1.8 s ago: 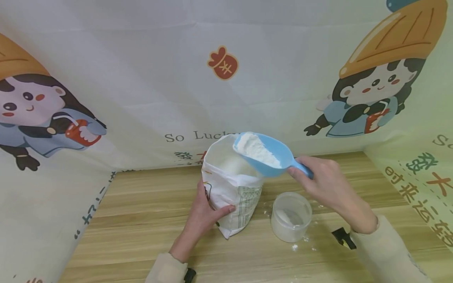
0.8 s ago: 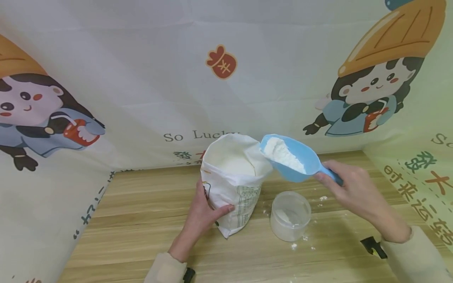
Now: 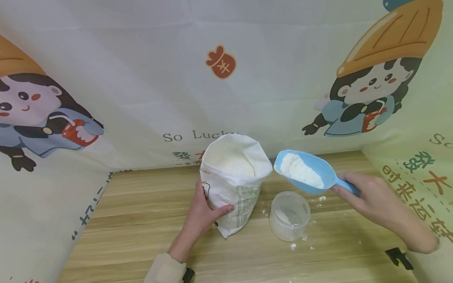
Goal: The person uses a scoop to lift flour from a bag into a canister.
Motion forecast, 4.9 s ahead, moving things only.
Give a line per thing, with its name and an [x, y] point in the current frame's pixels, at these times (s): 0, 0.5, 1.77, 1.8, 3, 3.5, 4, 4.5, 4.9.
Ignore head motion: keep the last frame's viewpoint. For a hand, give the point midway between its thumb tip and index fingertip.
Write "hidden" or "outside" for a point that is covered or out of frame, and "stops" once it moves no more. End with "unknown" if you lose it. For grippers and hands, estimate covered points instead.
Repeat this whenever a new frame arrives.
light blue plastic scoop: [310, 172] [316, 187] [324, 200] [324, 200] [316, 203] [314, 203] [311, 202] [309, 203] [307, 202]
right hand: [321, 183] [326, 193] [334, 200] [333, 200] [327, 201] [322, 201] [317, 199] [314, 198] [313, 195]

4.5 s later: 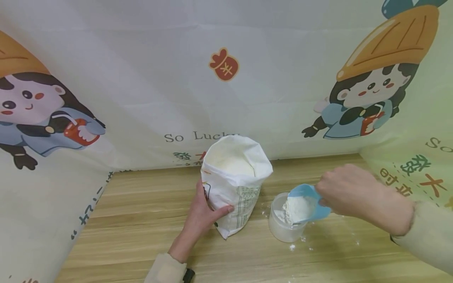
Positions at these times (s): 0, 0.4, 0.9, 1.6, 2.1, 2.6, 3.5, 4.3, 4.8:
light blue plastic scoop: [309, 204] [307, 203] [306, 201] [311, 202] [317, 203] [317, 200] [310, 178] [280, 163] [268, 161]
right hand: [314, 199] [313, 196] [315, 192] [318, 198] [329, 205] [326, 202] [319, 185] [296, 170] [288, 164]

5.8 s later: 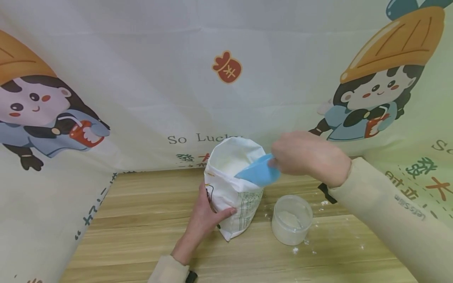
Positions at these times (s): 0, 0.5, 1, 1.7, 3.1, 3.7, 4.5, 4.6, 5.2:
light blue plastic scoop: [260, 171] [259, 173] [257, 172] [252, 169] [244, 167] [242, 167] [241, 164] stops
right hand: [271, 163] [266, 165] [264, 165] [258, 165] [254, 168] [250, 173] [254, 172] [255, 172] [260, 172]

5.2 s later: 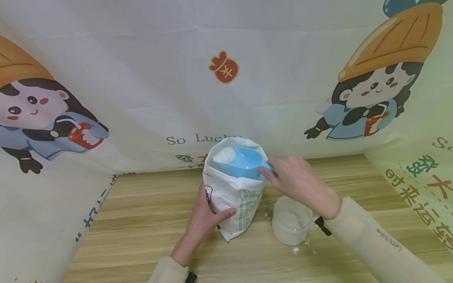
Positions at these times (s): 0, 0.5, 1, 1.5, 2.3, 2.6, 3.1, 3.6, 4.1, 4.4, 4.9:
light blue plastic scoop: [242, 162] [245, 160] [250, 158] [256, 154] [267, 153] [275, 154] [290, 160] [303, 167] [312, 178] [315, 185] [318, 192]
right hand: [258, 172] [262, 172] [268, 171] [273, 170] [282, 170] [289, 170] [300, 175] [313, 181] [322, 187] [325, 192] [333, 198]

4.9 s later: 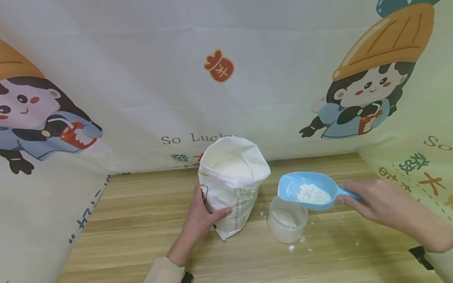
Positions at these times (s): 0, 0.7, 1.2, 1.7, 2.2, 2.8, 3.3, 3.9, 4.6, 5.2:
light blue plastic scoop: [313, 191] [313, 200] [312, 202] [309, 203] [307, 204] [304, 205] [301, 204] [301, 202] [308, 201] [313, 199]
right hand: [328, 197] [328, 202] [326, 201] [321, 202] [315, 203] [311, 201] [309, 201] [313, 191] [318, 200] [325, 200]

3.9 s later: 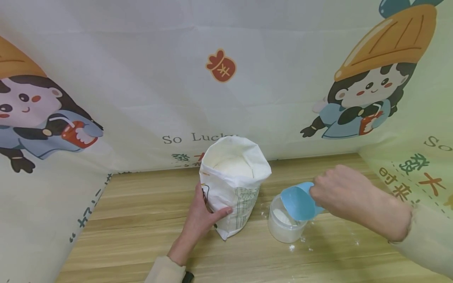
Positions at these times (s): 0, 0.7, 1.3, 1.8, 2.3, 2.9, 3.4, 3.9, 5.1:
light blue plastic scoop: [302, 202] [308, 201] [314, 199] [313, 190] [304, 178] [295, 162] [283, 156] [271, 152] [260, 159]
right hand: [314, 191] [319, 200] [326, 200] [322, 191] [313, 183] [304, 169] [295, 164] [287, 154] [274, 152]

